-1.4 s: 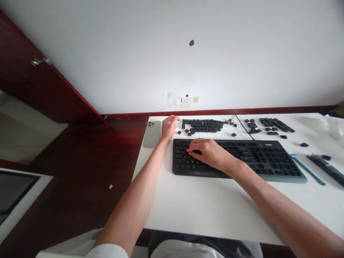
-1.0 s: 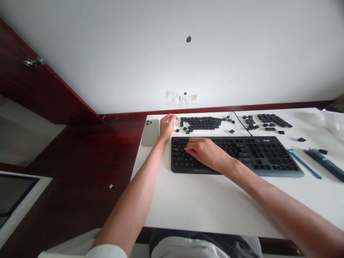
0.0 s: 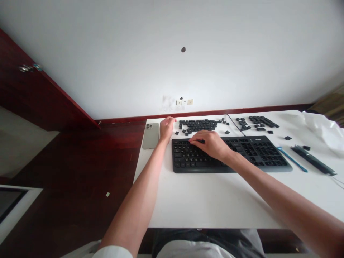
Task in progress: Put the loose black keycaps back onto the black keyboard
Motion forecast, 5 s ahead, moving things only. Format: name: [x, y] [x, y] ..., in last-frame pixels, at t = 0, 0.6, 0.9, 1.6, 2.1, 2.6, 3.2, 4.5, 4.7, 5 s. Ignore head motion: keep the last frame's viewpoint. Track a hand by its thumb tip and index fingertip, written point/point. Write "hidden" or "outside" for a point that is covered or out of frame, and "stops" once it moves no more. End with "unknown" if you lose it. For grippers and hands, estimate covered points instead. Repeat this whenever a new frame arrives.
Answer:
black keycap: [181, 128] [181, 128] [181, 129] [185, 139] [184, 156] [183, 156] [185, 156] hidden hidden hidden
black keycap: [184, 131] [184, 131] [184, 131] [184, 131] [184, 131] [184, 131] [184, 131] [183, 132] [190, 146] [190, 150]
right hand: [193, 141]/[189, 143] [182, 128]/[181, 127] [182, 129]/[180, 129] [187, 139]/[184, 138] [187, 156]/[183, 156] [187, 157]/[187, 162] [188, 155]/[184, 157] [185, 133]/[183, 133] [191, 146]/[189, 146] [193, 151]/[189, 152]

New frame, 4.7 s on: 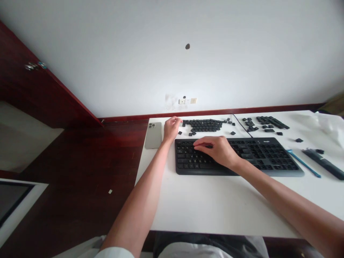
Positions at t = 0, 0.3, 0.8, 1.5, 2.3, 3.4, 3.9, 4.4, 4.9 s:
black keycap: [195, 147] [194, 151] [193, 156] [192, 156] hidden hidden hidden hidden hidden
black keycap: [192, 130] [192, 130] [192, 130] [192, 130] hidden [185, 130] [192, 144] [198, 156] [197, 157]
right hand: [196, 147]/[194, 147] [198, 152]/[194, 153] [197, 157]/[192, 158] [199, 161]/[197, 166] [199, 128]/[195, 131] [188, 130]/[185, 132] [196, 144]/[193, 144] [202, 156]/[198, 156] [203, 158]/[204, 164]

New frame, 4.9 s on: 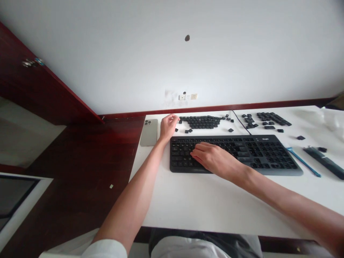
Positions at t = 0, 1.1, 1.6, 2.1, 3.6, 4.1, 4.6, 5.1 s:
black keycap: [181, 122] [180, 123] [182, 135] [181, 149] hidden hidden hidden hidden
right hand: [197, 156]/[198, 162] [182, 123]/[181, 124] [185, 135]/[182, 134] [183, 149]/[179, 150] [198, 121]/[190, 122] [194, 131]/[187, 130] [194, 132]/[187, 129] [182, 130]/[177, 129]

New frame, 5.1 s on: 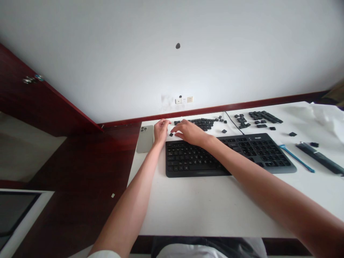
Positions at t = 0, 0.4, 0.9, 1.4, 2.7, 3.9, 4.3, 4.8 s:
black keycap: [171, 135] [172, 135] [176, 138] [181, 161] [178, 164] stops
right hand: [176, 134]/[172, 134] [174, 137]/[171, 137] [180, 139]/[176, 137] [184, 164]/[180, 160] [181, 165]/[179, 168] [183, 164]/[179, 164] [183, 164]/[179, 166] [182, 165]/[179, 168]

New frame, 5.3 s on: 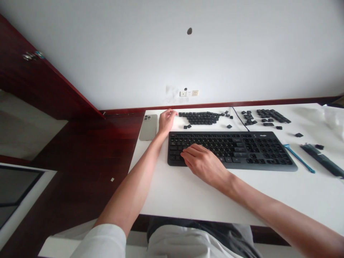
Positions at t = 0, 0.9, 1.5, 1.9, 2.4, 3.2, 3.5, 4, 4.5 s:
black keycap: [185, 127] [185, 127] [184, 125] [190, 147] [188, 153] stops
right hand: [186, 157]/[185, 161] [192, 125]/[186, 124] [186, 126]/[181, 125] [193, 148]/[189, 147] [191, 153]/[187, 155] [191, 153]/[187, 156] [191, 157]/[190, 161] [191, 154]/[186, 156] [191, 154]/[186, 157]

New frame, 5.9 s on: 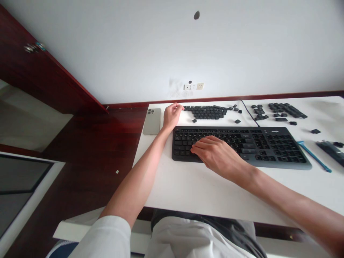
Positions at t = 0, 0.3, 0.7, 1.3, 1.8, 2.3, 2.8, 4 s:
black keycap: [195, 120] [195, 120] [195, 120] [194, 121] [201, 140] [199, 148] [199, 146] [203, 144]
left hand: [182, 107]/[183, 111] [182, 106]/[183, 111] [182, 107]/[183, 111] [181, 106]/[183, 110] [182, 106]/[183, 110] [183, 108]/[184, 112] [191, 138]/[197, 133] [204, 162]/[201, 146]
right hand: [198, 151]/[195, 156] [203, 148]/[195, 148] [204, 141]/[202, 140] [198, 122]/[191, 121] [206, 140]/[201, 140] [203, 149]/[198, 150] [204, 149]/[200, 147] [210, 147]/[204, 144]

